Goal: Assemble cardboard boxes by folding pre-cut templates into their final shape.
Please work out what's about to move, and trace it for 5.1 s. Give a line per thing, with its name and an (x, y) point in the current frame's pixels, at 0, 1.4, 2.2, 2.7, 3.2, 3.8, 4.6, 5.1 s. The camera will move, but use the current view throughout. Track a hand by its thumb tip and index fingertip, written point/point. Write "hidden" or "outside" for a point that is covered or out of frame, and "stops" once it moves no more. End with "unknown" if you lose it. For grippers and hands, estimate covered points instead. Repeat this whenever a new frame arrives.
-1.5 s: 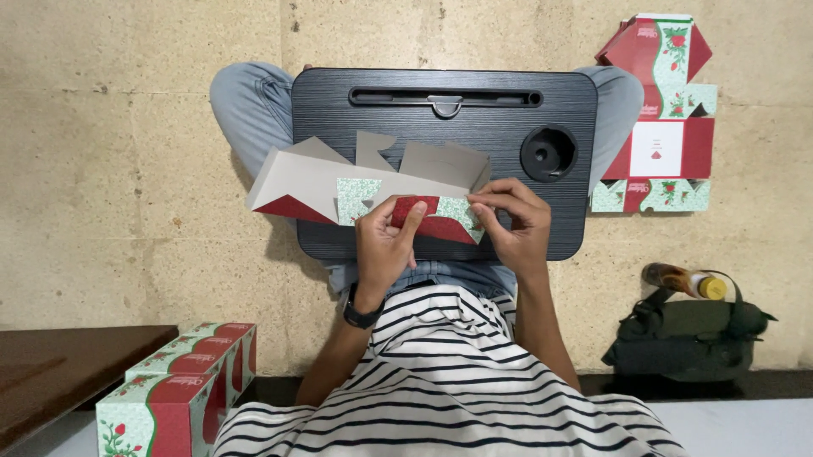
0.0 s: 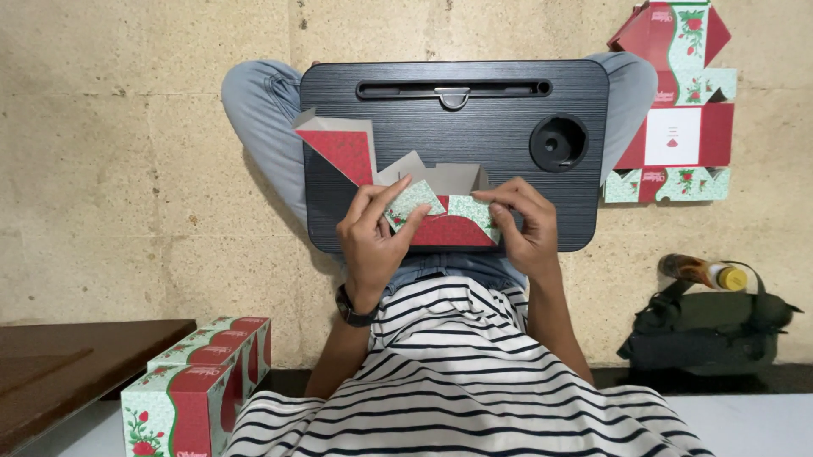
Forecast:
red and green floral cardboard box: (419, 201) (445, 192) (464, 188) (445, 189) (442, 199) (443, 209) (447, 217) (446, 224)
left hand: (423, 207)/(405, 178) (443, 250)/(459, 199) (416, 236)/(411, 174) (438, 249)/(416, 187) (439, 255)/(427, 217) (428, 228)/(428, 216) (429, 219)/(420, 210) (441, 240)/(422, 227)
right hand: (494, 201)/(477, 191) (494, 222)/(500, 200) (499, 224)/(505, 198) (474, 224)/(476, 199) (476, 217)/(485, 195) (458, 244)/(479, 197) (476, 218)/(484, 223) (465, 231)/(480, 231)

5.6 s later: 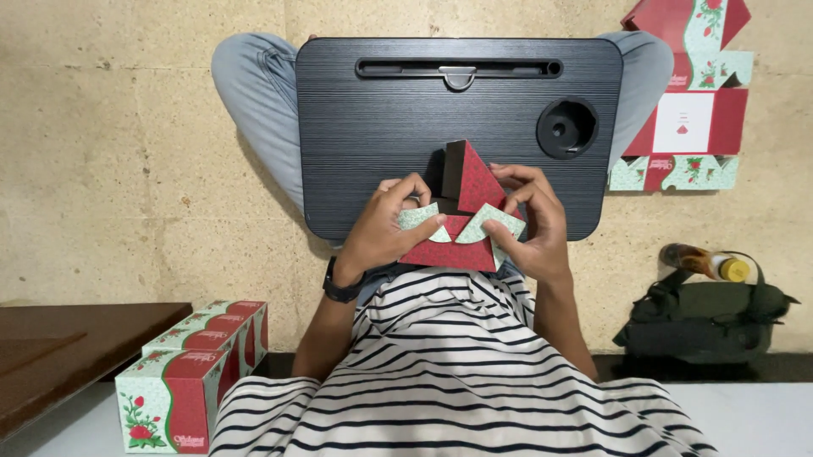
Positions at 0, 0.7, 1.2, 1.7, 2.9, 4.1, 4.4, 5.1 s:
red and green floral cardboard box: (460, 220) (458, 209) (460, 191) (463, 192) (462, 189) (460, 190) (461, 186) (436, 125)
left hand: (443, 223)/(426, 213) (443, 213)/(425, 208) (443, 204)/(422, 192) (455, 210)/(437, 193) (451, 200)/(422, 177) (453, 198)/(448, 181) (433, 188)/(433, 164) (415, 173)/(381, 134)
right hand: (482, 221)/(508, 217) (470, 214)/(490, 199) (455, 254)/(479, 183) (474, 213)/(477, 197) (462, 237)/(478, 185) (461, 237)/(470, 191) (461, 233)/(478, 180) (488, 145)/(480, 138)

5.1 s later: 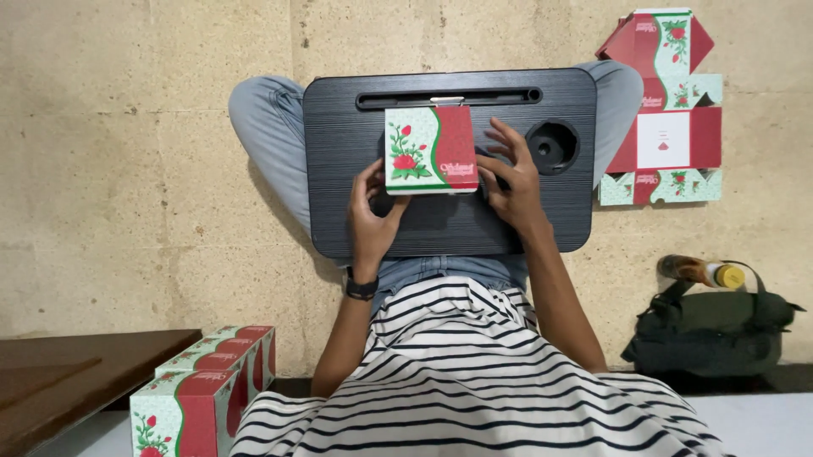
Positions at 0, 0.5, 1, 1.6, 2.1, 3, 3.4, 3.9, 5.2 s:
red and green floral cardboard box: (431, 150) (433, 158) (439, 157) (438, 158) (436, 157) (435, 156) (434, 159) (438, 213) (428, 221)
left hand: (413, 194)/(380, 160) (403, 200)/(376, 157) (408, 156)/(397, 130) (401, 204)/(408, 179) (410, 208)/(412, 193) (404, 204)/(409, 196) (371, 167)/(356, 126) (417, 195)/(411, 172) (433, 189)/(425, 168)
right hand: (479, 165)/(471, 159) (478, 171)/(486, 153) (482, 148)/(485, 121) (492, 187)/(482, 166) (478, 192)/(479, 180) (479, 189)/(479, 185) (523, 151)/(523, 112) (480, 187)/(476, 159) (468, 207)/(467, 173)

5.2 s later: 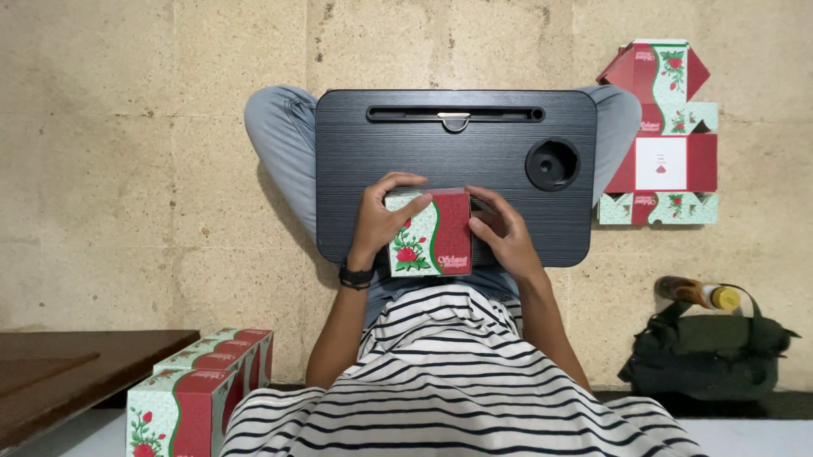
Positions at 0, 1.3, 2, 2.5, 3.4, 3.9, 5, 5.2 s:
red and green floral cardboard box: (429, 232) (115, 451) (120, 454) (123, 455) (132, 454) (131, 452) (228, 406) (228, 406)
left hand: (435, 201)/(428, 181) (415, 198)/(419, 197) (419, 198)/(423, 197) (422, 199)/(426, 196) (434, 201)/(437, 198) (436, 202)/(438, 199) (353, 191)/(349, 185) (358, 193)/(354, 185)
right hand: (469, 221)/(468, 188) (178, 436)/(183, 393) (191, 433)/(190, 402) (231, 442)/(187, 391) (225, 425)/(200, 386) (220, 448)/(196, 391) (673, 215)/(677, 223) (639, 216)/(628, 232)

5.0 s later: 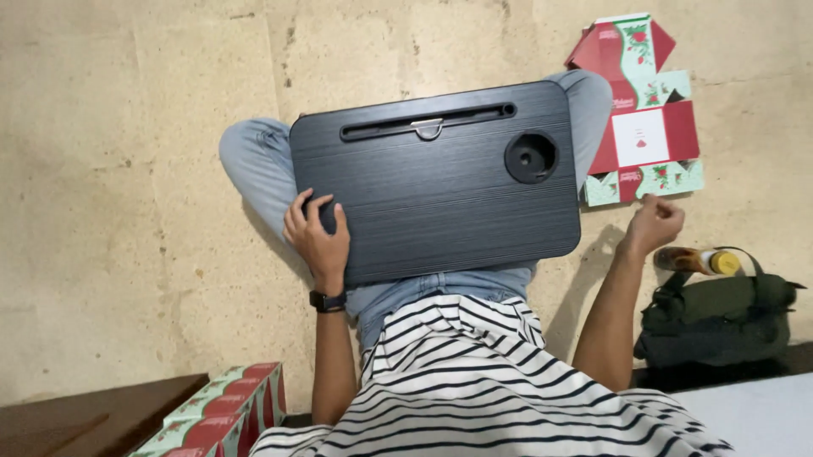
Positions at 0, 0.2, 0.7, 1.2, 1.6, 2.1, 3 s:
flat floral cardboard box template: (639, 131) (639, 131) (639, 131) (635, 143) (639, 148) (673, 141) (459, 191)
left hand: (336, 205)/(332, 200) (341, 207)/(336, 200) (336, 205)/(331, 199) (335, 205)/(330, 199) (335, 205)/(330, 198) (332, 205)/(329, 199) (359, 227)/(359, 212)
right hand: (653, 196)/(658, 203) (622, 201)/(614, 218) (607, 203)/(608, 217) (615, 203)/(618, 214) (617, 204)/(621, 214) (669, 164)/(672, 166) (371, 266)/(363, 248)

